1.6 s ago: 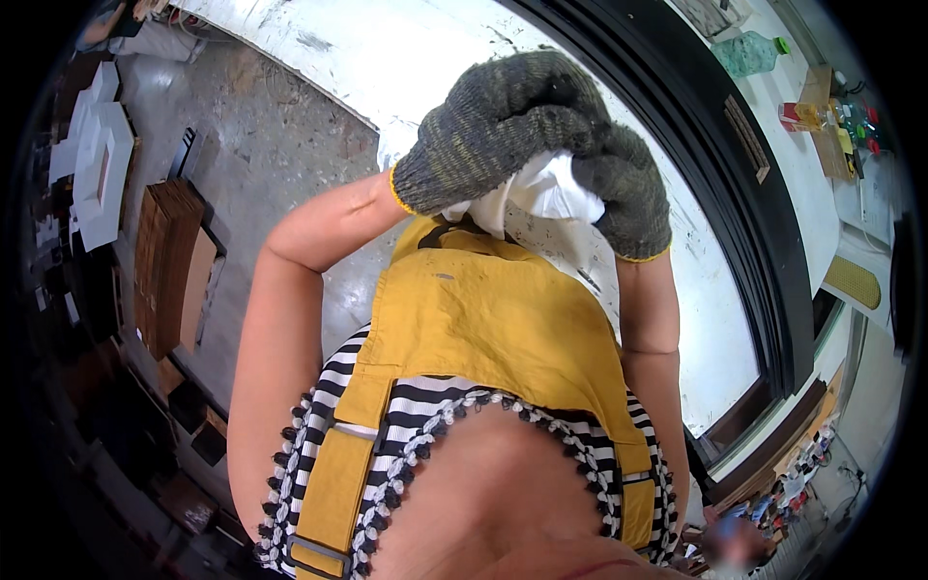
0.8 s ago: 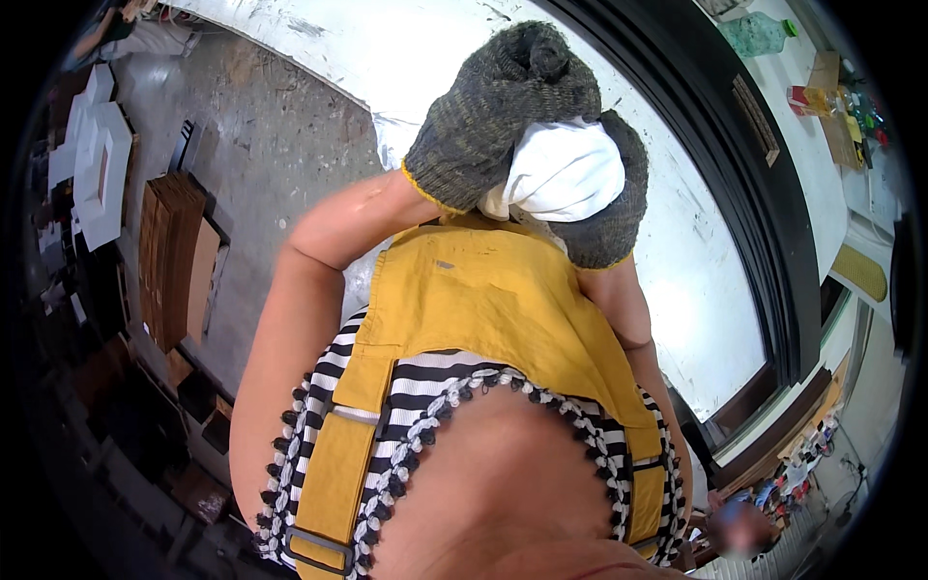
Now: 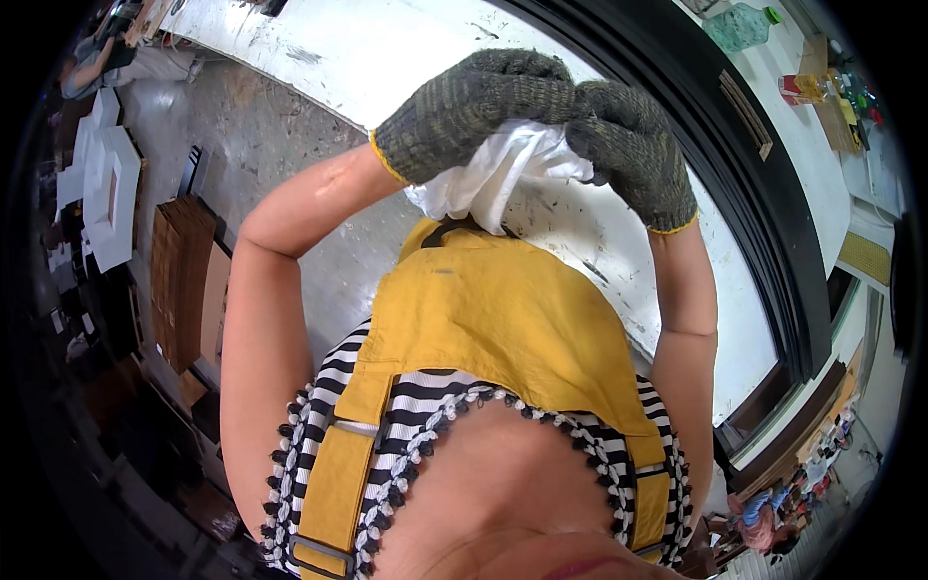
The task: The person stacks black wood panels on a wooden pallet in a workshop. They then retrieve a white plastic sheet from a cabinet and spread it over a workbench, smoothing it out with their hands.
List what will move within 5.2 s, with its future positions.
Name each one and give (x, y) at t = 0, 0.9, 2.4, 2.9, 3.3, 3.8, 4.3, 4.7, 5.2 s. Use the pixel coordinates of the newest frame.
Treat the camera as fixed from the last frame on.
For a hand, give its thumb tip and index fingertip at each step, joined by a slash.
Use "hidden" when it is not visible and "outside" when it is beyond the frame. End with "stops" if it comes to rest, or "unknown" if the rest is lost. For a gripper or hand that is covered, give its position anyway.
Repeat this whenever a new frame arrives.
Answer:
white cloth sheet: (500, 167) (568, 165) (496, 154) (534, 164) (524, 138) (526, 165) (513, 99) (528, 90) (511, 88)
left hand: (545, 118)/(567, 103) (567, 141)/(605, 110) (578, 75)/(589, 55) (598, 102)/(622, 46) (509, 126)/(524, 90) (558, 144)/(579, 125) (530, 37)/(542, 20) (523, 44)/(549, 25) (525, 16)/(528, 11)
right hand: (570, 139)/(556, 118) (599, 148)/(592, 129) (611, 117)/(619, 77) (602, 95)/(605, 87) (653, 78)/(638, 60) (654, 101)/(627, 76) (673, 64)/(657, 55) (661, 75)/(656, 72) outside

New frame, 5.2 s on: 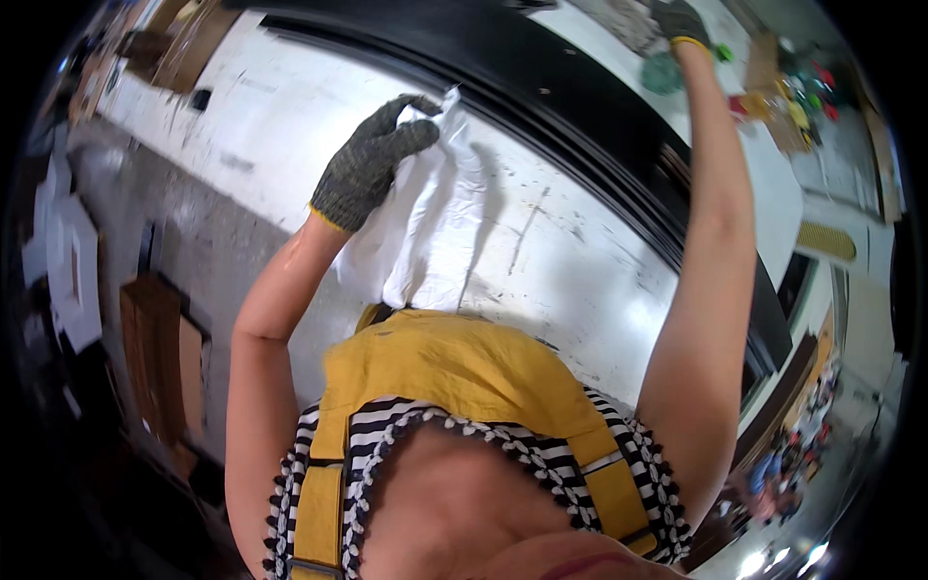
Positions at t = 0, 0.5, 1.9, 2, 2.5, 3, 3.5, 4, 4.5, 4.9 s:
white cloth sheet: (428, 217) (424, 203) (421, 284) (422, 281) (419, 265) (420, 255) (420, 253) (417, 256) (440, 247) (443, 269)
flat metal blade: hidden outside (516, 223) (517, 226) (513, 212) (528, 230) (518, 225) (540, 210) (554, 218) (501, 215)
left hand: (435, 135)/(440, 115) (385, 139)/(398, 121) (480, 239)/(491, 220) (482, 238)/(492, 219) (486, 204)/(500, 191) (500, 196)/(511, 187) (487, 195)/(496, 186) (473, 204)/(482, 195) (429, 196)/(431, 170) (440, 239)/(426, 225)
right hand: (668, 7)/(674, 13) (663, 7)/(672, 12) (554, 226)/(543, 198) (547, 228)/(538, 200) (535, 219)/(530, 191) (546, 216)/(547, 206) (536, 212)/(532, 200) (571, 219)/(563, 201) (532, 243)/(517, 226) (466, 244)/(473, 222)

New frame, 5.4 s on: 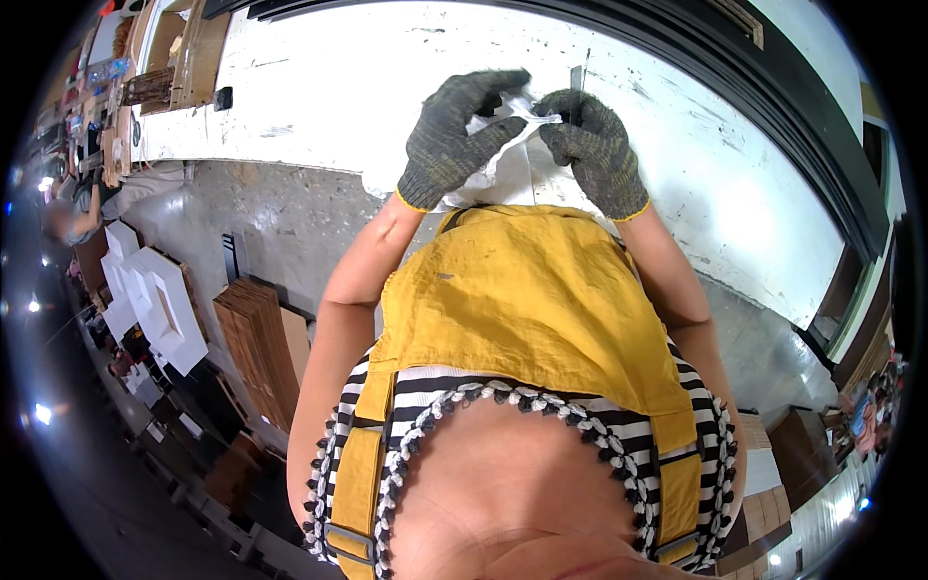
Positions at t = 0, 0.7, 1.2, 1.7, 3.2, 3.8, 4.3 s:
white cloth sheet: (505, 152) (516, 146) (525, 131) (532, 130) (503, 139) stops
flat metal blade: (576, 93) (566, 73) (631, 85) (637, 85) (563, 126) (537, 141) hidden
left hand: (516, 119)/(513, 78) (524, 109)/(523, 85) (562, 62)/(572, 54) (576, 90)/(583, 67) (497, 151)/(520, 139) (490, 151)/(511, 131) (494, 154)/(510, 130)
right hand: (546, 128)/(537, 105) (538, 108)/(552, 100) (620, 113)/(607, 115) (626, 109)/(616, 108) (598, 157)/(584, 133) (580, 172)/(570, 150) (571, 175)/(555, 143)

